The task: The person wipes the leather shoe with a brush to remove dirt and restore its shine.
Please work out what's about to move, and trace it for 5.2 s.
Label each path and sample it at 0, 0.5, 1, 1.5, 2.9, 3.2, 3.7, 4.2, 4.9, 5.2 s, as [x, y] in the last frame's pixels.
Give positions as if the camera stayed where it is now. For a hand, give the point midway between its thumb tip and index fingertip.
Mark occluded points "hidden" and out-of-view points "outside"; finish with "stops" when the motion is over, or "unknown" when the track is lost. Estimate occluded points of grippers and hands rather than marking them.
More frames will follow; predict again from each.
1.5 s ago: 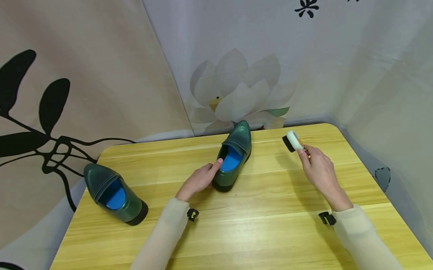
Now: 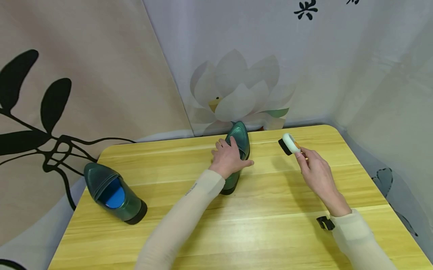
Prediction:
green leather loafer: [236, 154] [236, 154] [233, 157] [206, 158] [163, 169] stops
green leather loafer: [114, 194] [114, 194] [114, 194] [114, 194] [114, 194] [114, 194] [114, 194] [113, 193] [102, 199] [103, 200]
white shoe brush with orange button: [291, 145] [289, 146] [288, 146] [284, 146] [279, 147] [279, 147] [278, 148] [273, 154] [266, 157] [268, 156]
left hand: [238, 149] [234, 150] [230, 151] [206, 155] [167, 159] [163, 156] [130, 157] [115, 176] [93, 196] [94, 195]
right hand: [294, 150] [292, 151] [292, 151] [288, 152] [284, 152] [283, 153] [282, 154] [271, 161] [264, 162] [265, 162]

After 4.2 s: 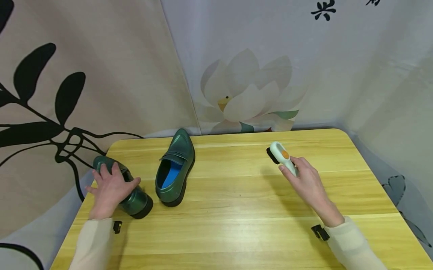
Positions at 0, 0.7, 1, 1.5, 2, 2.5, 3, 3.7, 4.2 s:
green leather loafer: [123, 187] [112, 192] [113, 194] [110, 185] [109, 164] [152, 149] [211, 159] [256, 173] [261, 177]
white shoe brush with orange button: [282, 156] [275, 158] [277, 158] [278, 157] [282, 157] [284, 157] [295, 154] [293, 160] [290, 167]
left hand: [124, 171] [102, 189] [103, 189] [98, 181] [97, 163] [143, 147] [203, 152] [248, 166] [257, 169]
right hand: [280, 162] [273, 163] [274, 163] [276, 162] [279, 162] [281, 163] [291, 159] [290, 165] [281, 167]

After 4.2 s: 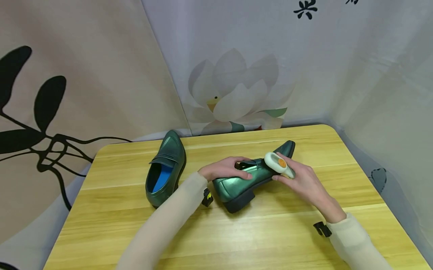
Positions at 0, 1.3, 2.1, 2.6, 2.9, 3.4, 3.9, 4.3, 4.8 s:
green leather loafer: [251, 175] [251, 173] [254, 164] [254, 164] [257, 162] stops
white shoe brush with orange button: [279, 164] [274, 161] [278, 153] [272, 155] [244, 168] [241, 161] [240, 160] [244, 159] [238, 170]
left hand: [248, 168] [218, 167] [226, 158] [225, 159] [224, 160] [222, 160] [222, 160] [222, 160] [227, 158]
right hand: [271, 165] [268, 164] [272, 157] [270, 155] [246, 171] [241, 166] [240, 164] [244, 163] [240, 172]

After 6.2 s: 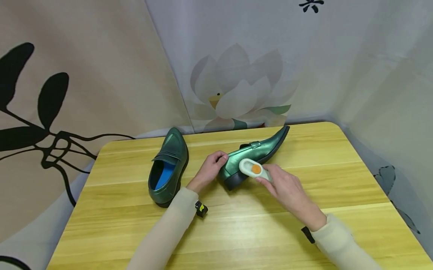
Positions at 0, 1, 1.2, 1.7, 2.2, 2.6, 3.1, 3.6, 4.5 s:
green leather loafer: [252, 156] [252, 157] [252, 156] [252, 157] [253, 158] [254, 159] [247, 164] stops
white shoe brush with orange button: [254, 170] [267, 166] [280, 158] [244, 175] [251, 164] [267, 152] [274, 153] [273, 155] [293, 151]
right hand: [255, 174] [268, 171] [280, 164] [247, 177] [253, 166] [269, 155] [274, 157] [275, 160] [289, 159]

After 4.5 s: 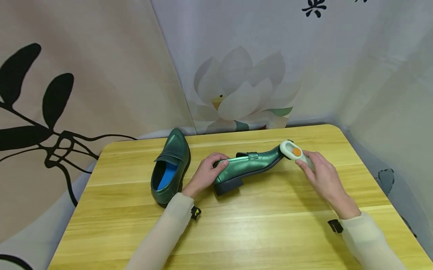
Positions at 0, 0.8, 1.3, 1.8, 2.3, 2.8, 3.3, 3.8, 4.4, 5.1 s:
white shoe brush with orange button: [295, 152] [289, 153] [286, 152] [289, 145] [289, 144] [265, 162] [270, 162] [242, 171] [238, 182] [269, 168]
right hand: [291, 161] [292, 154] [285, 155] [285, 152] [289, 147] [266, 164] [269, 165] [249, 171] [243, 181] [267, 171]

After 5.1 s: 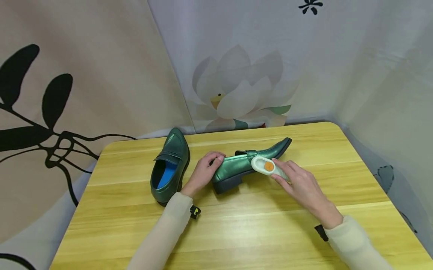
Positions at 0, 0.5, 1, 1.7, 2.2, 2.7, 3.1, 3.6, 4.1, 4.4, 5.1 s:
white shoe brush with orange button: [267, 167] [239, 166] [235, 160] [253, 166] [269, 161] [294, 141] [283, 152] [299, 137] [296, 141] [299, 138] [301, 139]
right hand: [265, 169] [238, 171] [234, 166] [257, 167] [273, 163] [294, 147] [285, 155] [299, 141] [297, 145] [302, 140] [303, 143]

